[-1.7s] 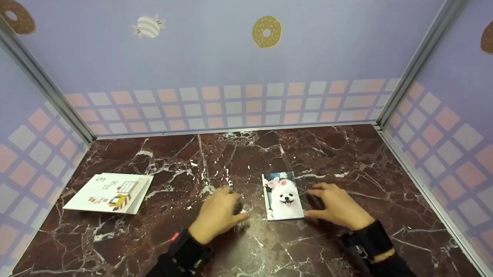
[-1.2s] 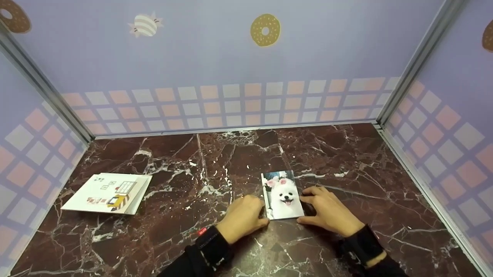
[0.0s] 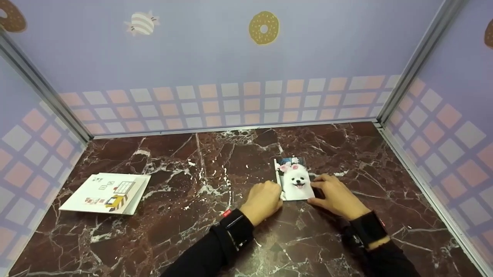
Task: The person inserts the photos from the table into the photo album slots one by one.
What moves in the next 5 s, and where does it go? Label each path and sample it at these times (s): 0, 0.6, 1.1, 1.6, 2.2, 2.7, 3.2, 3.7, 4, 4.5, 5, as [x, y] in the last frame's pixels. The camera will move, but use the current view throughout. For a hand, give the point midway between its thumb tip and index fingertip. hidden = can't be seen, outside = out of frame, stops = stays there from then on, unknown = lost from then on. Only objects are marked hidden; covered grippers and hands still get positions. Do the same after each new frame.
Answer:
white illustrated photo album: [106, 193] [106, 193] [106, 193] [106, 193] [106, 194] [108, 195] [135, 194] [185, 202] [210, 211] [238, 227] [248, 232]
left hand: [272, 196] [272, 196] [225, 175] [119, 178] [69, 197] [72, 196] [106, 189] [158, 187] [185, 191] [217, 198] [227, 200]
right hand: [306, 188] [306, 188] [308, 185] [301, 183] [282, 189] [267, 195] [262, 202] [259, 210] [255, 216] [258, 222] [269, 231]

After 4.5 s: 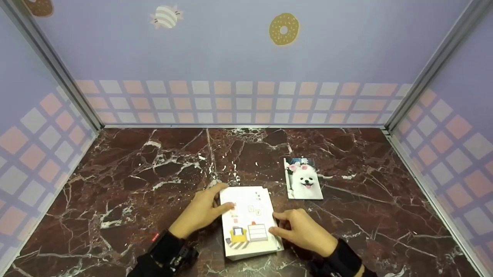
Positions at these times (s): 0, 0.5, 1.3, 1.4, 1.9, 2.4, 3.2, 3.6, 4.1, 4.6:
white illustrated photo album: [249, 221] [259, 227] [262, 229] stops
left hand: [228, 192] [238, 195] [240, 199] [239, 204] [239, 229] [241, 230] [243, 230] [246, 227] [281, 254] [284, 251]
right hand: [268, 218] [278, 227] [282, 229] [282, 227] [278, 206] [276, 198] [277, 194] [278, 191] stops

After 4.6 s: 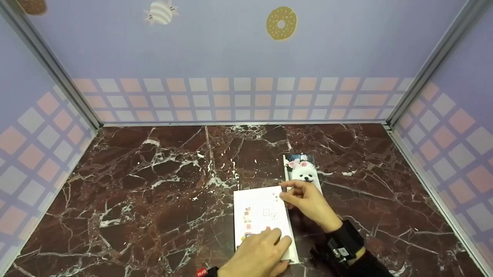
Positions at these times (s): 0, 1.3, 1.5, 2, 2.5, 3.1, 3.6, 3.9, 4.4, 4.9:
white illustrated photo album: [263, 225] [259, 225] [257, 226] [243, 227] [236, 229] stops
left hand: [282, 249] [254, 244] [241, 243] [198, 243] [179, 252] [182, 259] [185, 260] [202, 243] [251, 241] unknown
right hand: [277, 187] [273, 205] [273, 205] [274, 205] [274, 206] [274, 205] [275, 205] [275, 206] [274, 205] [288, 184]

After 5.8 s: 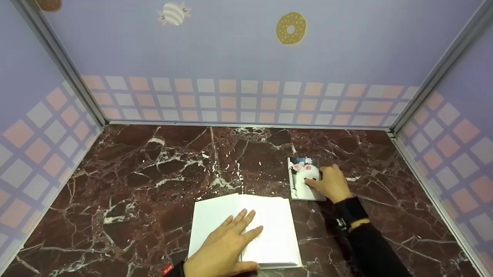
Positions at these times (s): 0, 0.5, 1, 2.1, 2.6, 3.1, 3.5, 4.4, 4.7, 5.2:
white puppy photo: [307, 178] [304, 177] [304, 178] [307, 167] [303, 162] [293, 163] [283, 167] [269, 164] [266, 165] [266, 169]
right hand: [310, 173] [311, 172] [314, 172] [317, 164] [314, 163] [305, 167] [295, 170] [280, 172] [278, 173] [278, 176]

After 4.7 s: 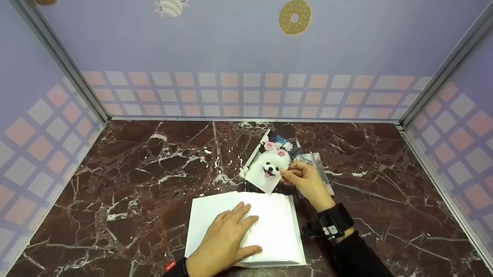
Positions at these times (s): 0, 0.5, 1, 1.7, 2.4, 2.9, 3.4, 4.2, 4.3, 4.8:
white puppy photo: [269, 162] [269, 165] [270, 169] [267, 175] [268, 177] [266, 180] [263, 182] [260, 184] [260, 185] [260, 190]
right hand: [281, 169] [282, 172] [283, 175] [279, 179] [280, 179] [277, 180] [275, 181] [271, 162] [271, 163] [269, 169]

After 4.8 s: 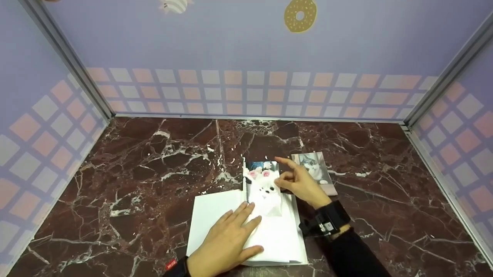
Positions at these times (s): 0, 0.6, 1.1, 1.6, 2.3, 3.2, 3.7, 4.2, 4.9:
white puppy photo: [263, 189] [262, 192] [262, 193] [261, 195] [261, 201] [261, 205] [261, 209] [261, 212] [262, 215]
right hand: [272, 167] [270, 169] [270, 169] [269, 171] [268, 175] [267, 176] [266, 178] [266, 181] [266, 184]

